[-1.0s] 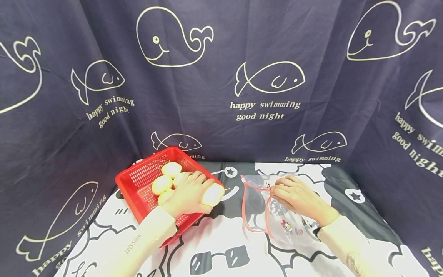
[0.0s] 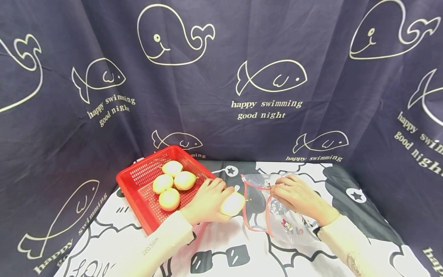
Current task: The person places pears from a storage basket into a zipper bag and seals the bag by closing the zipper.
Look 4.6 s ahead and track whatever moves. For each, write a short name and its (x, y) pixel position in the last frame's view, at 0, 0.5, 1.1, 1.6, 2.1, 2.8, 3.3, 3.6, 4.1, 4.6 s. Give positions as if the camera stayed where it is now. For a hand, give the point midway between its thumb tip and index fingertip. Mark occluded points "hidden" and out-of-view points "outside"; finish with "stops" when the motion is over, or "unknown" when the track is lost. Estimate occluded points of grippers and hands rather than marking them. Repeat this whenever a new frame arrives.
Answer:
yellow pear: (233, 204) (240, 209) (246, 214) (251, 214) (253, 213) (255, 213) stops
left hand: (236, 204) (243, 209) (248, 215) (254, 216) stops

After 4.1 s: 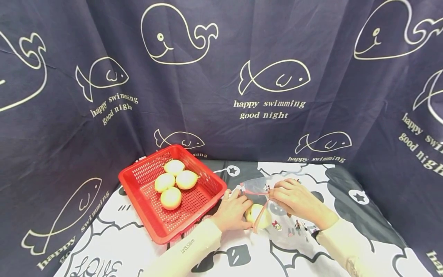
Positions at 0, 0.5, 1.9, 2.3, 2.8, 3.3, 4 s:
left hand: (256, 216) (256, 216) (254, 214) (254, 214) (249, 210) (242, 200) (230, 191)

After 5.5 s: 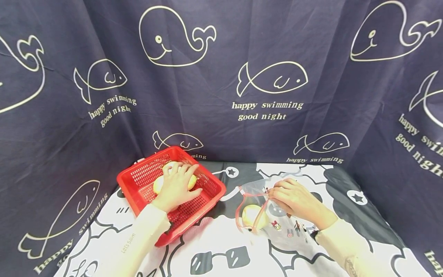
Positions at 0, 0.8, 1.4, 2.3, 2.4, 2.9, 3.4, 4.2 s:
left hand: (203, 178) (193, 179) (191, 181) (189, 184) (189, 184) (190, 183) (190, 184) (193, 178)

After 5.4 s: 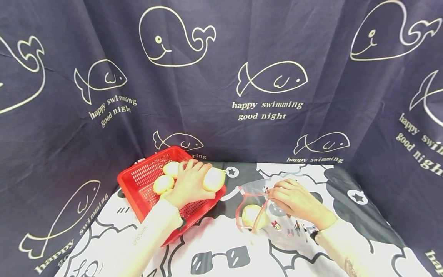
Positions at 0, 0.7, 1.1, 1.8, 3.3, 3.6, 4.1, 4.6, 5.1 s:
yellow pear: (214, 179) (227, 194) (233, 203) (236, 211) (250, 215) (252, 213) (254, 210) stops
left hand: (217, 180) (230, 194) (236, 204) (239, 213) (256, 216) (255, 216) (256, 213) stops

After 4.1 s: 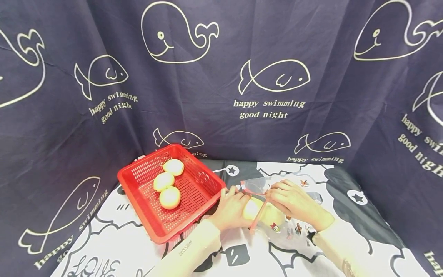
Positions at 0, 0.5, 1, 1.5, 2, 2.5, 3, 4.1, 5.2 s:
left hand: (257, 212) (258, 211) (258, 210) (258, 209) (256, 209) (253, 212) (253, 213) (251, 212) (249, 201)

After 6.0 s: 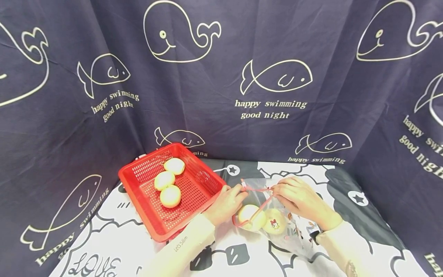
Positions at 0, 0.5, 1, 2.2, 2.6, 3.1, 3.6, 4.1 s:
yellow pear: (275, 222) (277, 220) (278, 214) (280, 208) stops
yellow pear: (253, 217) (257, 217) (260, 215) (266, 214) (265, 214) stops
clear zipper bag with pink zip: (274, 215) (270, 208) (269, 203) (272, 199) (271, 199) (268, 201) stops
left hand: (249, 199) (250, 191) (250, 187) (251, 176) (249, 182) (243, 192) (238, 193) (238, 200)
right hand: (279, 196) (285, 192) (291, 189) (295, 185) (292, 185) (291, 185) (285, 190) (282, 191)

